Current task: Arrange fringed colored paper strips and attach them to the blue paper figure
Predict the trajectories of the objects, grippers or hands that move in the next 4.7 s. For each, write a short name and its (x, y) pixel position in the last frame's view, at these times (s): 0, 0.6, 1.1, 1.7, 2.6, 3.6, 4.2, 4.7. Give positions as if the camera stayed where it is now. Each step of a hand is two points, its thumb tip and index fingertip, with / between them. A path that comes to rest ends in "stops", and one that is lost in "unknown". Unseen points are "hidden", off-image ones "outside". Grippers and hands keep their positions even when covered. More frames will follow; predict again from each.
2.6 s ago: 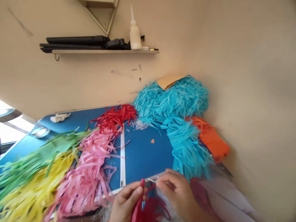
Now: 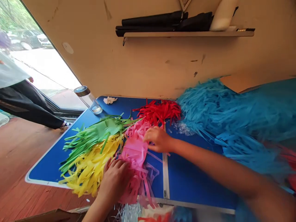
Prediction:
pink fringed paper sheet: (134, 151) (133, 151) (133, 151) (133, 151) (134, 150) (134, 150) (133, 150) (127, 117)
left hand: (131, 169)/(131, 166) (122, 171)/(126, 168) (121, 171)/(126, 168) (122, 172)/(126, 168) (122, 170)/(127, 168) (127, 163)/(128, 155) (126, 140)/(126, 142) (120, 76)/(114, 84)
right hand: (146, 144)/(144, 141) (145, 158)/(144, 153) (144, 157)/(144, 153) (143, 157)/(145, 157) (145, 155)/(145, 156) (139, 149)/(139, 148) (136, 151)/(138, 151) (139, 172)/(142, 170)

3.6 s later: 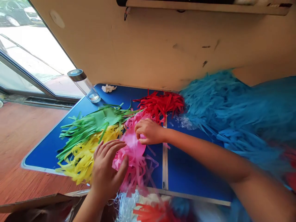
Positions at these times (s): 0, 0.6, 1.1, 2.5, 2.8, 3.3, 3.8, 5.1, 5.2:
pink fringed paper sheet: (133, 142) (132, 142) (128, 105) (207, 164) (206, 165) (194, 170) (195, 167) (203, 167) (199, 165)
left hand: (127, 156)/(127, 147) (125, 131)/(125, 134) (121, 47)/(113, 62) (195, 180)/(200, 174) (199, 176)/(207, 173) (150, 163)/(156, 147) (191, 178)/(193, 176) (188, 169)/(191, 171) (189, 174)/(192, 173)
right hand: (139, 141)/(138, 140) (135, 144)/(138, 143) (138, 164)/(141, 162) unknown

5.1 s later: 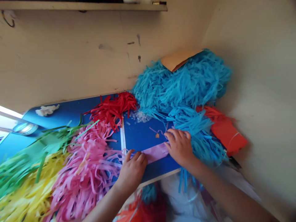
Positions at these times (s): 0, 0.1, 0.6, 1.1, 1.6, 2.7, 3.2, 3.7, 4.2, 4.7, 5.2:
pink fringed paper sheet: (155, 153) (152, 153) (148, 153) stops
left hand: (143, 162)/(148, 162) (144, 165)/(148, 163) (140, 158)/(144, 158) (139, 153)/(138, 161) (140, 153)/(138, 155) (138, 156)/(143, 157) (138, 153)/(137, 158) (137, 155)/(146, 154) (142, 153)/(144, 155) (136, 158)/(139, 159) (139, 155)/(138, 157)
right hand: (164, 143)/(163, 140) (161, 154)/(158, 153) (156, 157)/(154, 152) (156, 145)/(160, 147) (156, 144)/(160, 146) (155, 148)/(157, 150) (157, 146)/(159, 147) (155, 149)/(155, 149) (149, 150)/(151, 149) (157, 149)/(158, 150) (157, 146)/(160, 148)

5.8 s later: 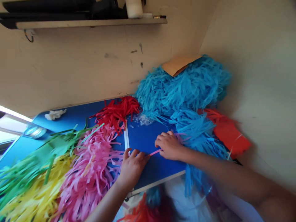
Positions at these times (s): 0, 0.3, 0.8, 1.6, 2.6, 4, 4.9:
pink fringed paper sheet: (153, 154) (150, 154) (157, 177) (155, 202) (143, 183) (166, 209) (169, 216)
left hand: (144, 159)/(150, 156) (147, 157)/(149, 158) (148, 182)/(154, 180) (153, 198)/(158, 194) (141, 182)/(144, 183) (167, 193)/(168, 195) (167, 195)/(172, 198)
right hand: (159, 150)/(158, 150) (153, 153)/(156, 156) (154, 176)/(156, 181) (151, 195)/(156, 192) (146, 176)/(147, 174) (170, 188)/(171, 192) (176, 191)/(175, 195)

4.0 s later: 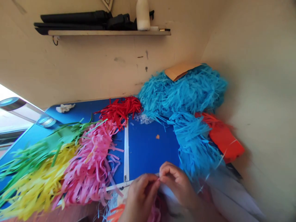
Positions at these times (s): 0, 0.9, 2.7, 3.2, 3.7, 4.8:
pink fringed paper sheet: (156, 194) (157, 199) hidden hidden hidden (148, 206)
white string: (222, 159) (222, 159) (180, 181) (195, 168) (157, 185) (153, 190)
right hand: (160, 177)/(162, 181) (166, 180)/(165, 183) (201, 148)/(197, 151) (222, 134)/(217, 138) (162, 186)/(164, 198) (157, 188)/(155, 191)

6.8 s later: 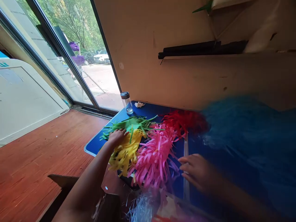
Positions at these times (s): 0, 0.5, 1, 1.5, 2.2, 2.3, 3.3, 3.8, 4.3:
yellow fringed paper: (126, 151) (128, 150) (130, 148) (133, 146) (131, 148) (130, 148) (128, 138) (136, 148) (136, 151)
right hand: (183, 170)/(179, 169) (143, 154)/(143, 152) (144, 154)/(145, 152) (140, 144)/(138, 143) (135, 146)/(134, 148) (134, 148)/(134, 149) (133, 150)/(135, 149) (139, 148)/(137, 142) (139, 142)/(141, 146)

